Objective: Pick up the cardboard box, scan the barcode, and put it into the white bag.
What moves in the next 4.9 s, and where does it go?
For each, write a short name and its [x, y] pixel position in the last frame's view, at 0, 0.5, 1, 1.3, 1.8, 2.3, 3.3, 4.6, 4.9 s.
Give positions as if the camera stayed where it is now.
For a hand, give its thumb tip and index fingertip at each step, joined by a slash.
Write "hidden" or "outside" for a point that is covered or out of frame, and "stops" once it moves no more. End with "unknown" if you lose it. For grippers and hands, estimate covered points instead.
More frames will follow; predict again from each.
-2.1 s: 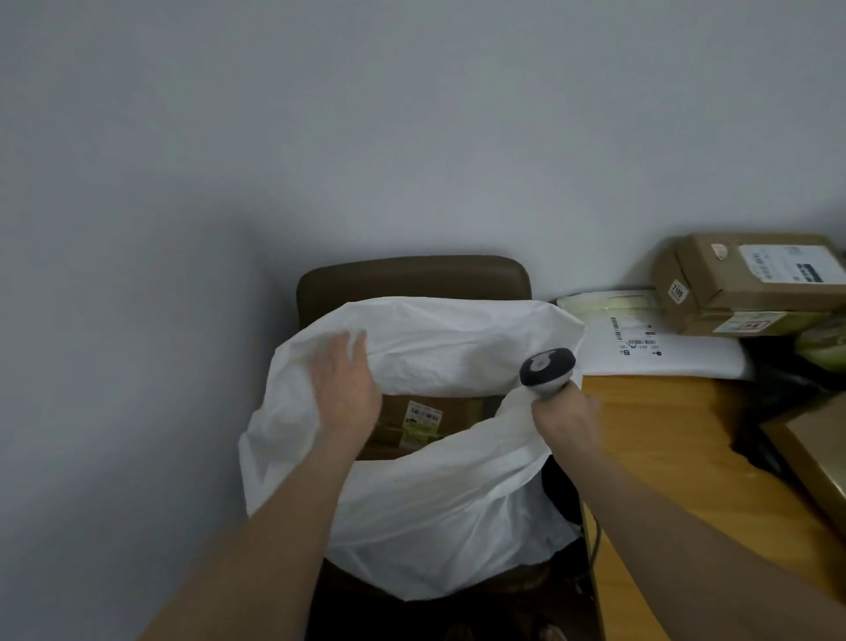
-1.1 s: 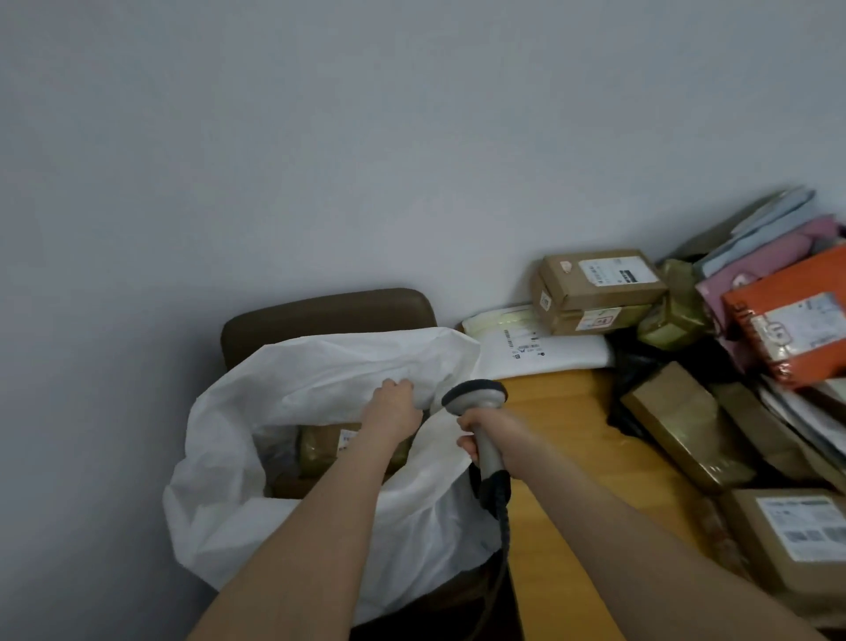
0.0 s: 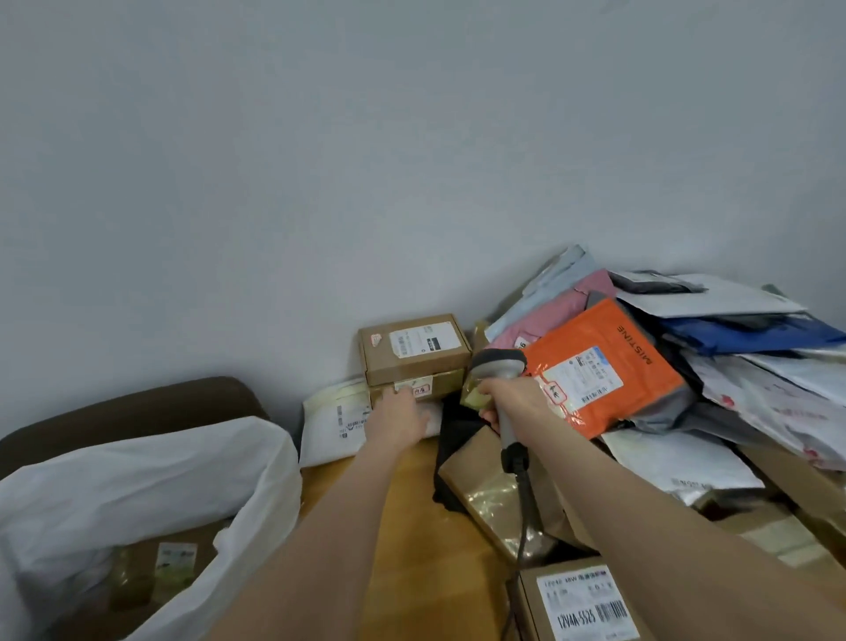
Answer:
gray handheld barcode scanner: [501, 382] [459, 337] [480, 318] [517, 344] [545, 396] [501, 430] [485, 443] [155, 509] [175, 504]
flat cardboard box with black-and-white label: [415, 346] [411, 347] [394, 333] [420, 363] [444, 382] [417, 412] [405, 425] [127, 597] [131, 592]
left hand: [426, 407]/[409, 390] [376, 356]/[365, 371] [338, 336]/[331, 338] [354, 334]/[355, 337] [439, 404]/[431, 401] [406, 434]/[386, 414] [391, 445]/[371, 428] [81, 598]/[83, 604] [104, 574]/[106, 579]
right hand: [481, 391]/[491, 398] [441, 345]/[456, 344] [459, 321]/[469, 326] [491, 354]/[498, 356] [517, 413]/[525, 408] [478, 441]/[479, 448] [463, 469]/[467, 479] [132, 532]/[140, 536] [151, 523]/[159, 527]

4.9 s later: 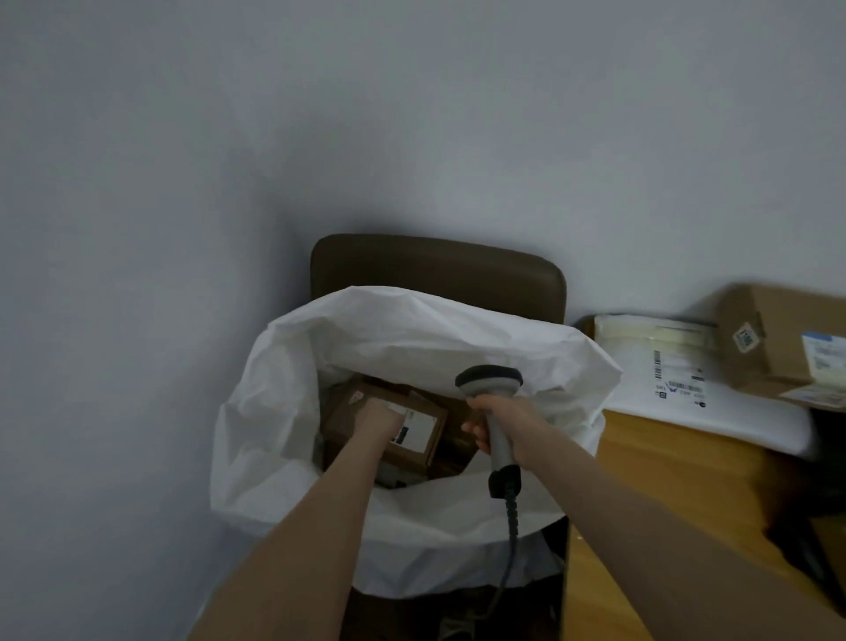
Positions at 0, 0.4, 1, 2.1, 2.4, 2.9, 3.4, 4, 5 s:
gray handheld barcode scanner: [493, 398] [648, 427] outside outside outside outside outside outside outside
cardboard box with yellow tape and blue-white label: [791, 346] [791, 346] [791, 346] [786, 345] [801, 341] outside outside outside outside
left hand: [394, 415]/[396, 421] [527, 390]/[503, 361] outside [785, 346]/[738, 357] [791, 344]/[773, 353] outside/[825, 473] outside/[838, 514] [810, 505]/[775, 486] [821, 502]/[778, 476]
right hand: [468, 406]/[471, 412] [608, 435]/[605, 442] outside outside outside outside outside outside outside

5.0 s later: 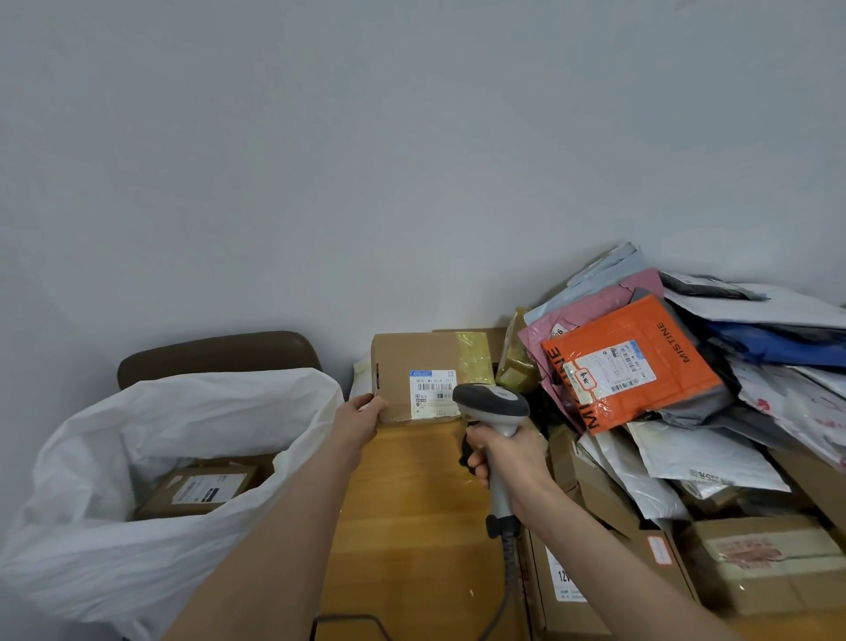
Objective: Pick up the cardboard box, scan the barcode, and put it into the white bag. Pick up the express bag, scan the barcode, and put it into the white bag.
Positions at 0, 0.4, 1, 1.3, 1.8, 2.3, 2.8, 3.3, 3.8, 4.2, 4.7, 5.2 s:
gray handheld barcode scanner: [494, 422] [473, 401] [283, 396] [260, 407] [289, 425] [338, 378] [480, 358] [532, 338] [713, 377] [718, 384] [653, 364] [589, 407]
cardboard box with yellow tape and blue-white label: [432, 377] [416, 374] [186, 439] [187, 448] [264, 473] stops
orange MISTINE mailer bag: [629, 363] [629, 363] [629, 363] [629, 363] [629, 363] [629, 363] [629, 363] [629, 363] [614, 366] [615, 348] [562, 371] [501, 368]
left hand: [383, 403]/[381, 403] [363, 397]/[364, 398] [130, 435]/[131, 458] [162, 449]/[156, 454] [223, 472]/[229, 469] [286, 384]/[290, 369] [404, 377]/[398, 364] [461, 350]/[462, 345] [589, 372]/[572, 369] [588, 367]/[582, 366] [521, 374]/[508, 373] [468, 394]/[461, 391]
right hand: [467, 436]/[470, 447] [448, 414]/[449, 421] [261, 410]/[268, 415] [242, 418]/[244, 426] [270, 435]/[274, 439] [320, 387]/[323, 394] [463, 365]/[465, 375] [512, 348]/[512, 355] [681, 376]/[682, 388] [677, 379]/[689, 384] [630, 390]/[638, 380] [560, 426]/[561, 432]

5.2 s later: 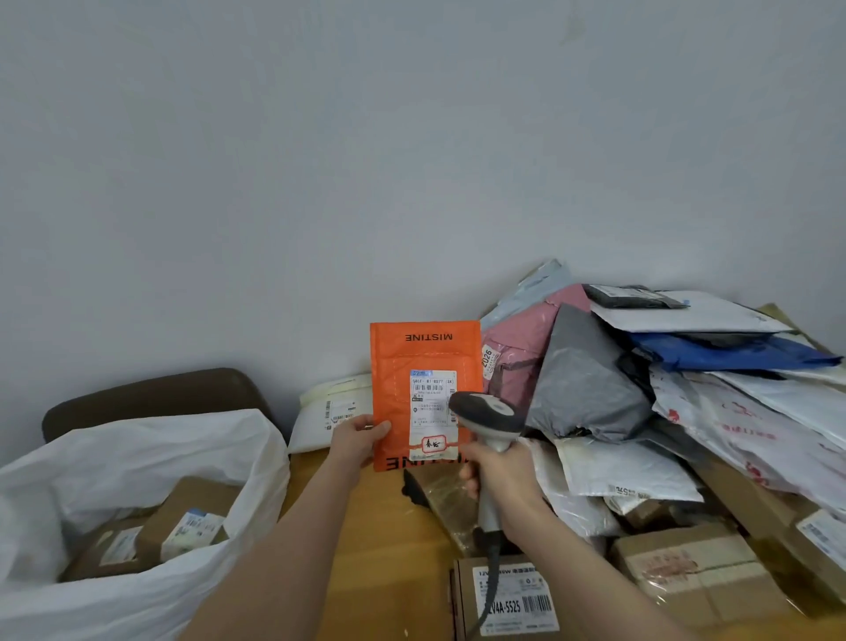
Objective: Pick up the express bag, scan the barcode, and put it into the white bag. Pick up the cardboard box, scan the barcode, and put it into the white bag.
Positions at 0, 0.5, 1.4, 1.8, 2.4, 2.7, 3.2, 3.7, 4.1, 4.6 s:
gray handheld barcode scanner: [489, 432] [471, 440] [272, 440] [178, 475] [213, 477] [240, 495] [453, 562] [593, 565] [598, 584] [578, 560]
orange MISTINE mailer bag: [426, 394] [416, 404] [177, 435] [116, 544] [148, 567] stops
cardboard box labeled 12V4A-5525: [526, 599] [526, 599] [526, 599] [526, 599] [526, 599] [526, 599] [526, 599] [526, 599] [524, 612] [471, 573]
left hand: [388, 424]/[382, 421] [377, 434]/[371, 430] [112, 485]/[110, 484] [61, 524]/[77, 521] [141, 520]/[146, 504] [191, 486]/[201, 471] [358, 512]/[377, 491] [470, 544]/[467, 529] [480, 604]/[478, 592] [421, 549]/[394, 542]
right hand: [462, 454]/[461, 461] [448, 466]/[447, 477] [249, 471]/[252, 472] [158, 501]/[161, 502] [194, 500]/[193, 502] [214, 508]/[216, 512] [424, 584]/[428, 590] [568, 596]/[576, 590] [580, 617]/[586, 598] [556, 600]/[559, 576]

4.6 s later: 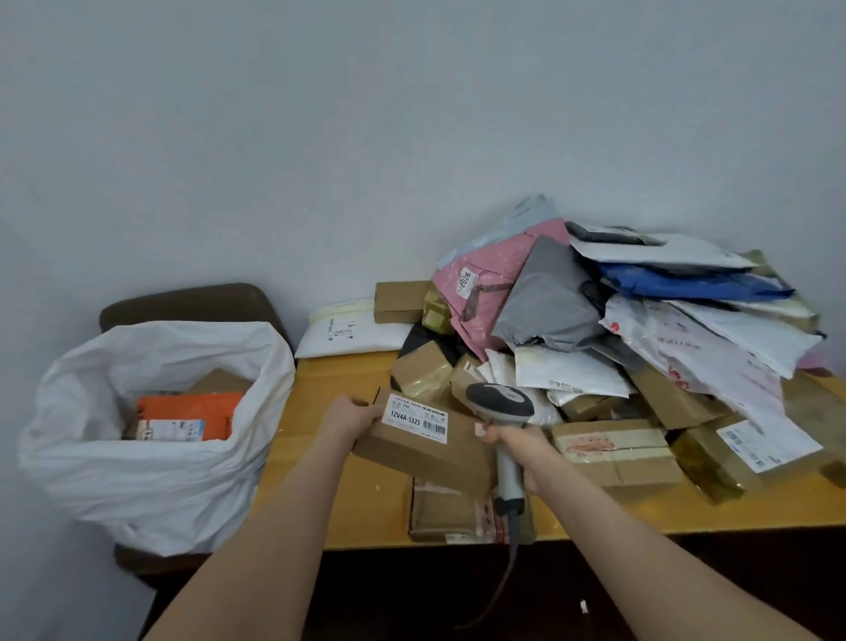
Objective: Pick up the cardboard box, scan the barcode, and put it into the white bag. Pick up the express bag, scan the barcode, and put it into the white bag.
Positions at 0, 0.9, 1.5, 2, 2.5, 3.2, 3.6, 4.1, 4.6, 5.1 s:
gray handheld barcode scanner: [502, 419] [374, 335] [360, 343] [363, 343] [287, 331] [185, 355] [199, 363] [219, 346] [318, 385] [476, 380]
cardboard box labeled 12V4A-5525: [427, 437] [351, 327] [359, 330] [361, 331] [248, 358] [164, 390] [172, 400] [173, 392] stops
left hand: [384, 408]/[366, 406] [298, 328]/[286, 320] [303, 327]/[295, 317] [304, 327]/[295, 319] [189, 359]/[177, 357] [111, 381]/[108, 370] [179, 390]/[187, 365] [191, 365]/[195, 348] [268, 369]/[280, 352] [399, 377]/[408, 356]
right hand: [479, 443]/[487, 431] [357, 352]/[353, 354] [343, 362]/[338, 371] [344, 359]/[343, 368] [268, 347]/[268, 350] [170, 370]/[168, 372] [186, 374]/[185, 378] [200, 354]/[203, 360] [295, 392]/[298, 397] [452, 390]/[452, 399]

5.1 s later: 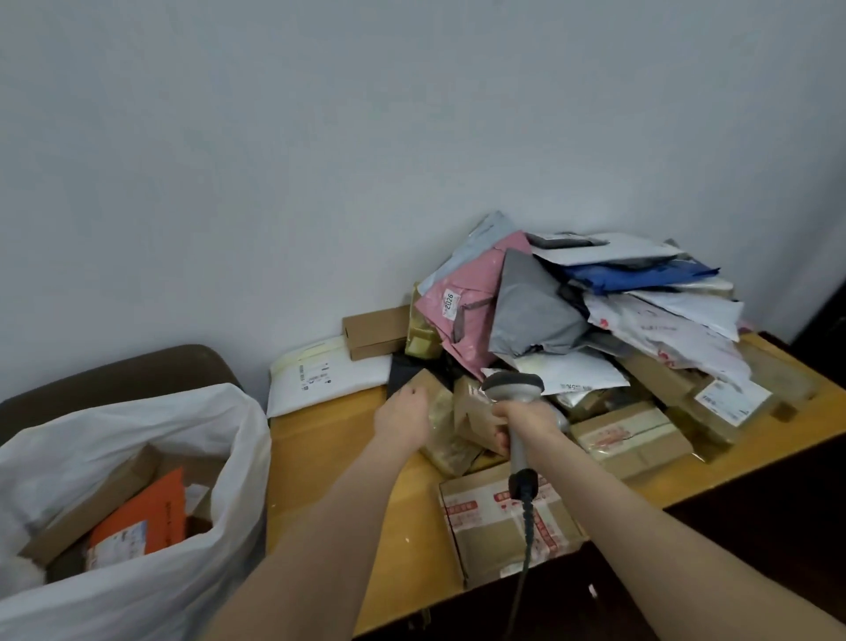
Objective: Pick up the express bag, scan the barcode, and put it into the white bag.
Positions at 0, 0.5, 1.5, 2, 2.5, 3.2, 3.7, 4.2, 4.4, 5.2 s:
gray handheld barcode scanner: [514, 400] [551, 300] [633, 271] [616, 245] [574, 260] [562, 276] [550, 305] [537, 318] [538, 317] [439, 333]
gray plastic mailer bag: [534, 309] [523, 297] [579, 310] [514, 287] [479, 320] [477, 325] [464, 345] [458, 347] [458, 348] [347, 366]
left hand: [422, 415]/[423, 390] [490, 319]/[472, 306] [579, 302]/[585, 286] [504, 285]/[487, 290] [465, 295]/[455, 299] [450, 303]/[438, 297] [441, 315]/[434, 317] [434, 321]/[430, 321] [434, 320]/[430, 320] [318, 345]/[316, 346]
right hand: [491, 415]/[494, 425] [530, 312]/[531, 319] [603, 284]/[613, 289] [585, 264]/[585, 261] [548, 275]/[554, 277] [532, 291]/[544, 289] [529, 318]/[531, 321] [517, 333]/[521, 339] [520, 333]/[522, 338] [415, 347]/[420, 351]

